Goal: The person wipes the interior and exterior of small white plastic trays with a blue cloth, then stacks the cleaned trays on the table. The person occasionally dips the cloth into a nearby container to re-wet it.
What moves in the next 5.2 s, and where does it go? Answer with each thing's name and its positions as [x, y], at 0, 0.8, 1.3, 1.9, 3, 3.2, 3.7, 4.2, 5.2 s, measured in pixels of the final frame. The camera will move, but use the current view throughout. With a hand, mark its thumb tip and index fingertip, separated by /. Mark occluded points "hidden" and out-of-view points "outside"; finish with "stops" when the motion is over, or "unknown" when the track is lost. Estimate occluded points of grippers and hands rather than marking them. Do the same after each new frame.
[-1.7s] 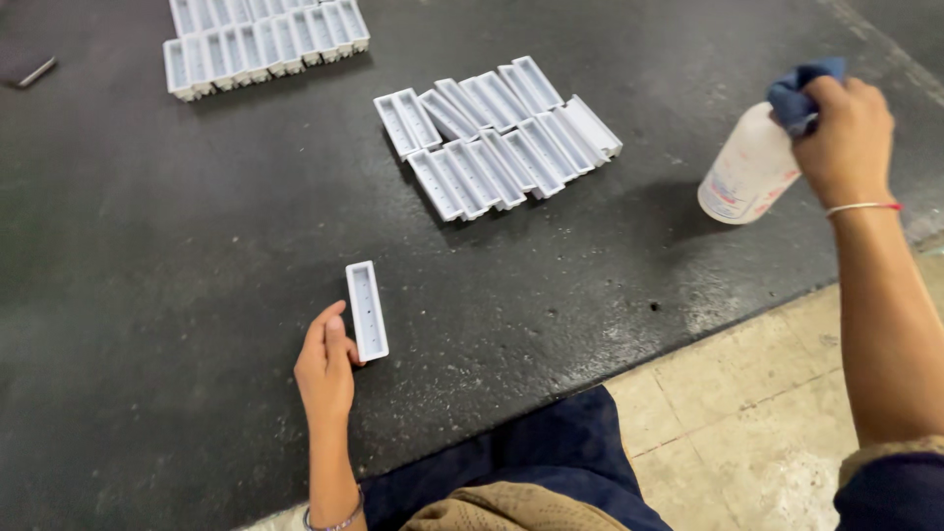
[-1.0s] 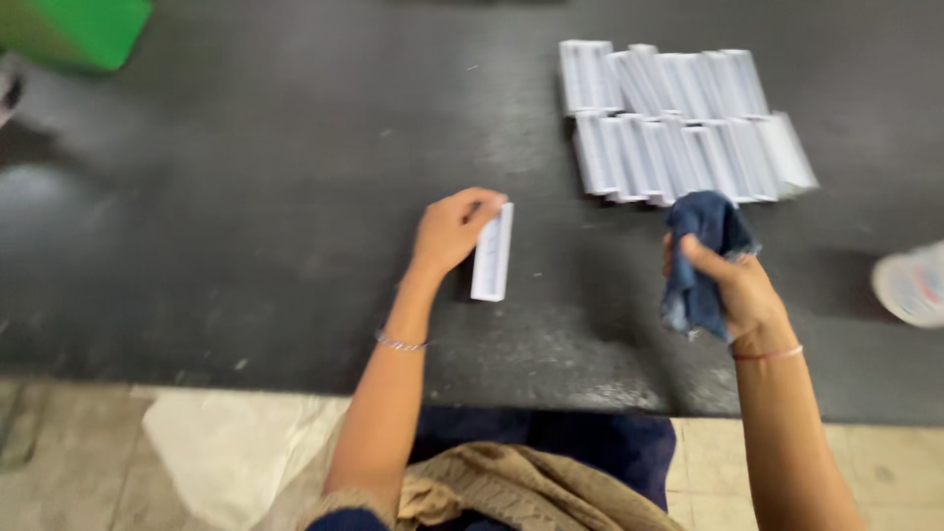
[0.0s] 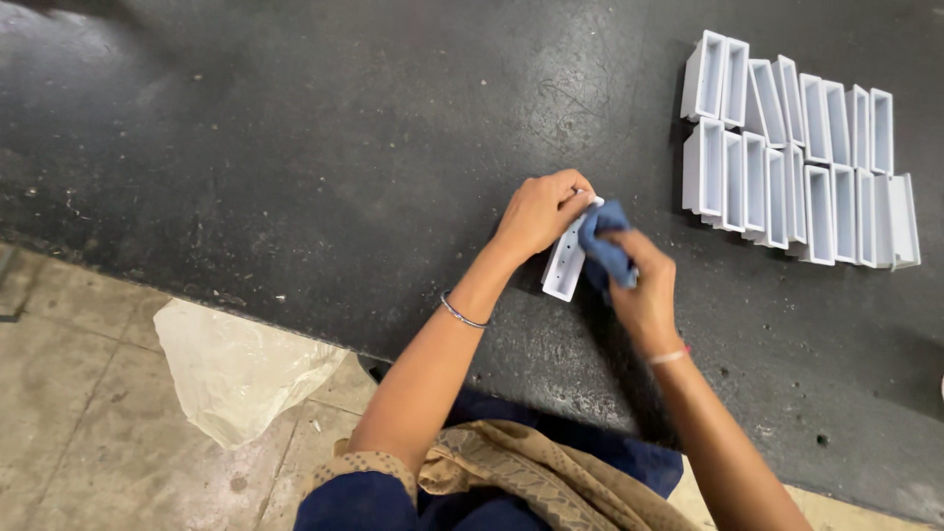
blue cloth: [605, 245] [609, 224] [603, 247] [603, 237] [756, 354] [746, 359] [737, 356] [733, 357] [648, 262]
white plastic tray: [571, 251] [563, 255] [566, 251] [564, 250] [578, 246] [542, 211] [450, 139] stops
white plastic tray: [708, 168] [708, 168] [708, 168] [708, 168] [708, 168] [708, 168] [708, 168] [651, 243] [629, 302]
left hand: [590, 194]/[588, 193] [591, 197]/[589, 196] [588, 194]/[586, 195] [586, 194]/[582, 194] [572, 276]/[547, 210] [516, 240]/[506, 179] [622, 201]/[654, 164] [618, 291]/[617, 279] [608, 352]/[613, 348]
right hand: [607, 255]/[601, 235] [614, 256]/[604, 228] [608, 249]/[605, 234] [598, 254]/[594, 240] [746, 338]/[748, 326] [738, 343]/[740, 328] [731, 341]/[735, 322] [724, 338]/[730, 322] [625, 262]/[643, 251]

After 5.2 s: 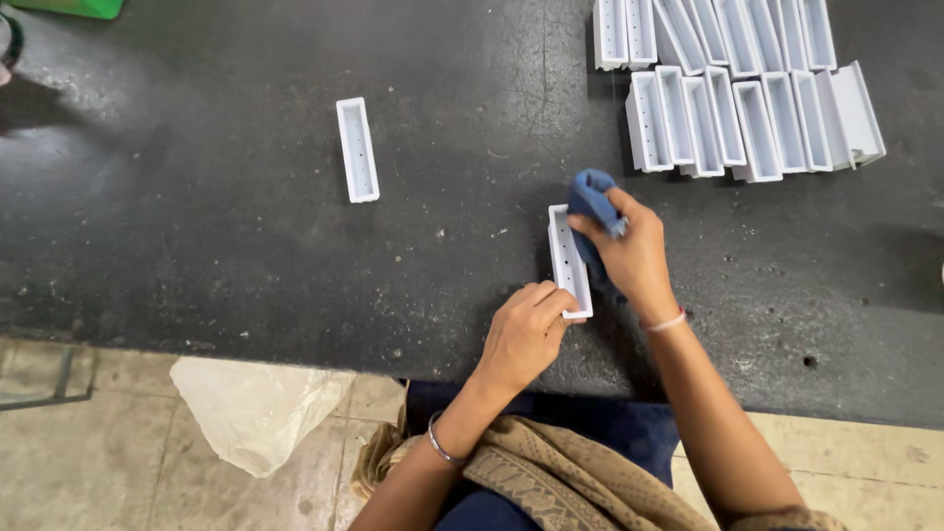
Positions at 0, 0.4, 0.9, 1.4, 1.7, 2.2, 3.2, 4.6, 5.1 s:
blue cloth: [594, 218] [627, 322] [643, 273] [619, 263] [613, 290] [593, 213] [633, 228] [687, 294] [689, 297]
white plastic tray: [569, 263] [582, 266] [561, 272] [551, 270] [560, 263] [563, 264] [576, 248] [379, 146] [379, 146]
white plastic tray: [651, 121] [651, 121] [651, 121] [651, 121] [651, 121] [651, 121] [651, 121] [651, 121] [625, 220]
left hand: [569, 316]/[570, 311] [540, 307]/[550, 305] [576, 281]/[560, 246] [570, 284]/[566, 245] [549, 267]/[518, 225] [553, 269]/[548, 228] [584, 263]/[577, 226] [573, 169]/[579, 123] [608, 275]/[609, 260]
right hand: [572, 224]/[589, 209] [605, 332]/[611, 314] [620, 277]/[636, 264] [596, 282]/[610, 258] [590, 305]/[602, 286] [573, 221]/[589, 206] [613, 242]/[627, 223] [668, 288]/[680, 281] [668, 286]/[679, 280]

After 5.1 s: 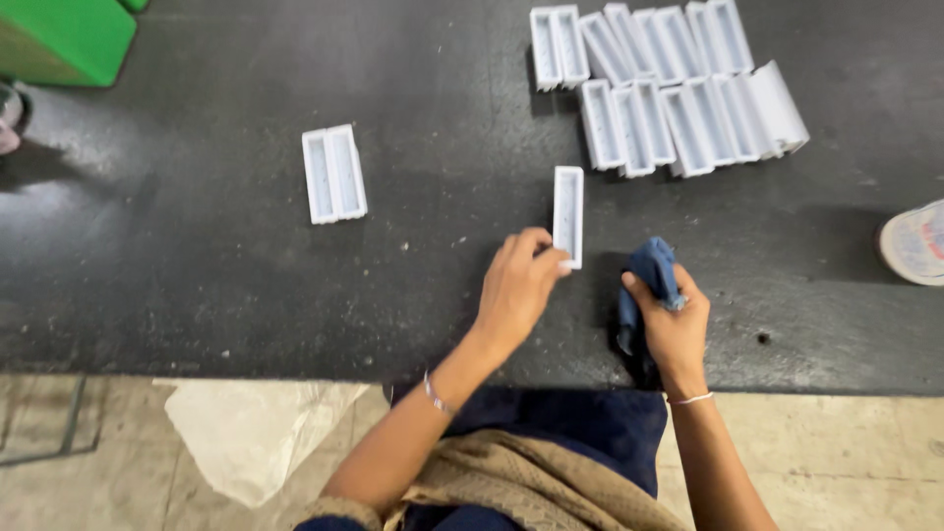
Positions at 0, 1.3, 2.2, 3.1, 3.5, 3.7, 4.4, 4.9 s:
blue cloth: [647, 288] [592, 205] [672, 309] [613, 261] [566, 283] [549, 228] [605, 312] [576, 216]
white plastic tray: [568, 217] [565, 262] [523, 263] [537, 272] [525, 261] [531, 262] [536, 260] [534, 254]
left hand: [565, 272]/[564, 257] [573, 318]/[568, 309] [455, 254]/[476, 227] [530, 252]/[532, 216] [527, 262]/[498, 219] [527, 263]/[504, 220] [526, 255]/[532, 228] [547, 266]/[532, 229]
right hand: [626, 279]/[637, 273] [569, 223]/[595, 211] [644, 299]/[658, 291] [586, 264]/[604, 249] [554, 305]/[565, 285] [532, 244]/[552, 224] [586, 321]/[592, 304] [565, 235]/[576, 211]

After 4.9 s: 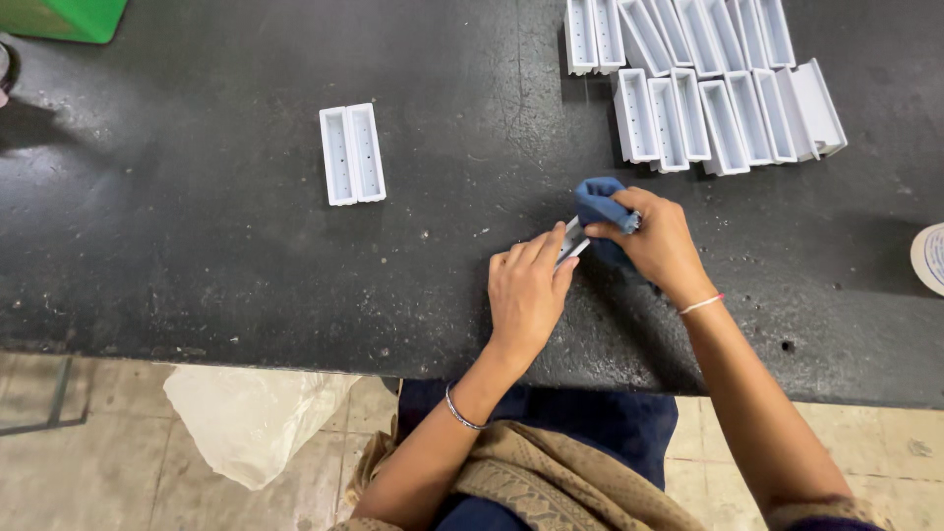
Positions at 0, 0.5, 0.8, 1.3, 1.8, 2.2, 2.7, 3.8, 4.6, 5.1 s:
blue cloth: [603, 211] [593, 200] [611, 213] [601, 201] [620, 229] [697, 274] [756, 257] [819, 245] [810, 271] [745, 297]
left hand: [574, 261]/[561, 223] [573, 260]/[561, 224] [574, 259]/[559, 223] [570, 261]/[557, 224] [574, 267]/[563, 230] [562, 253]/[541, 213] [715, 382]/[703, 318] [684, 381]/[687, 380] [689, 418]/[714, 415] [520, 240]/[511, 220]
right hand: [592, 230]/[604, 206] [582, 217]/[601, 196] [585, 218]/[608, 197] [582, 217]/[604, 197] [600, 236]/[624, 225] [673, 265]/[688, 248] [795, 227]/[750, 230] [816, 219]/[803, 214] [790, 246]/[804, 247] [738, 273]/[754, 267]

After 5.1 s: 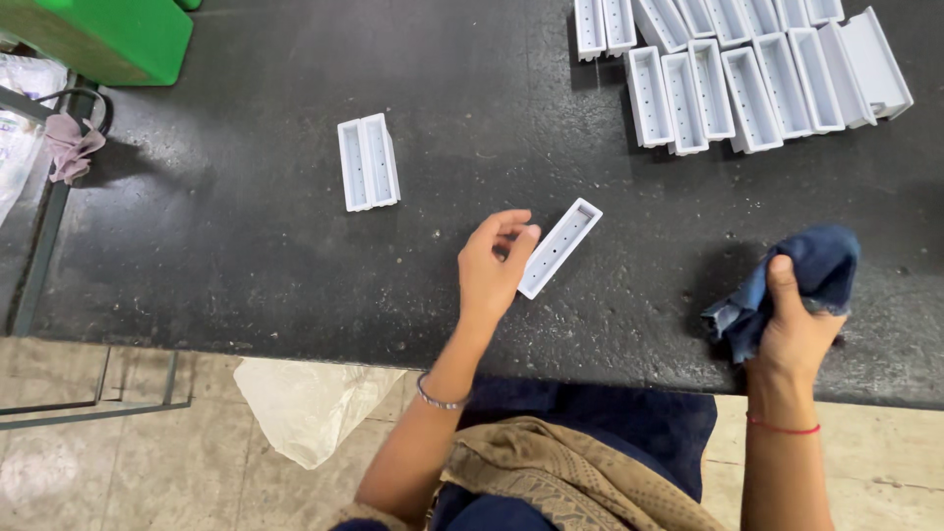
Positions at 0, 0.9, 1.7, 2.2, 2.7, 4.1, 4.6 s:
blue cloth: [789, 283] [771, 282] [638, 207] [645, 221] [643, 207] [828, 304] [850, 317]
white plastic tray: [559, 248] [568, 240] [573, 226] [574, 221] [574, 224] [562, 232] [483, 155]
left hand: [535, 233]/[526, 214] [576, 276]/[560, 220] [594, 239]/[576, 200] [599, 240]/[579, 200] [599, 240]/[579, 200] [593, 244]/[564, 191] [508, 193]/[509, 148]
right hand: [780, 258]/[800, 250] [753, 258]/[769, 248] [615, 204]/[633, 186] [623, 205]/[639, 194] [621, 205]/[641, 199] [798, 283]/[814, 262] [834, 281]/[828, 284]

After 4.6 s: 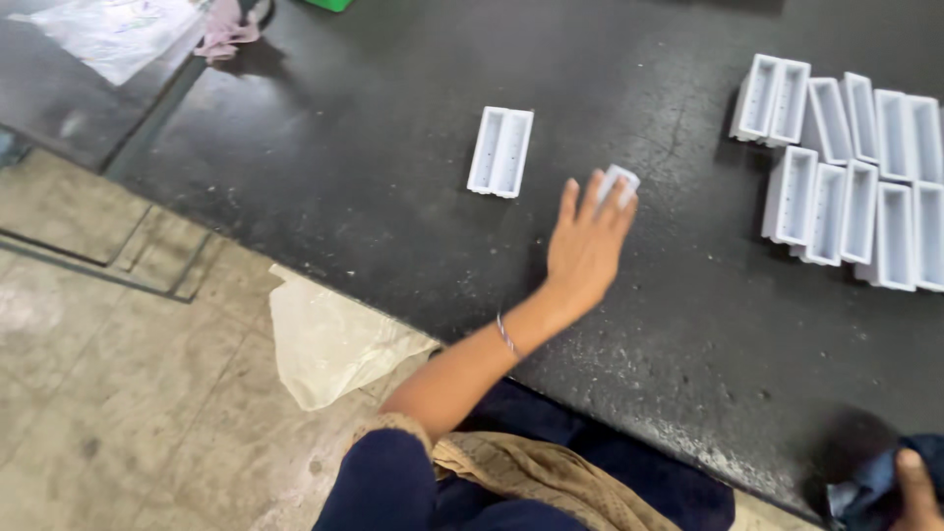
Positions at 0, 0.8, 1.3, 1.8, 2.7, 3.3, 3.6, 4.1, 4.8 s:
blue cloth: [885, 479] [881, 478] [891, 465] [723, 385] [714, 370] [815, 407] [786, 383] [765, 375] [807, 433]
white plastic tray: [614, 193] [530, 162] stops
white plastic tray: [757, 97] [757, 97] [702, 245] [675, 318] [672, 315] [671, 339] [690, 339] [697, 338] [687, 320]
left hand: [610, 234]/[629, 195] [716, 169]/[735, 121] [682, 297]/[688, 280] [661, 385]/[658, 364] [666, 382]/[658, 368] [641, 309]/[653, 296] [705, 365]/[704, 321] [698, 352]/[707, 323] [674, 329]/[716, 319]
right hand: [881, 439]/[871, 439] [877, 452]/[894, 453] [873, 435]/[884, 443] [699, 369]/[714, 359] [687, 356]/[704, 341] [784, 377]/[810, 368] [759, 362]/[781, 350] [735, 351]/[756, 343] [783, 405]/[804, 397]

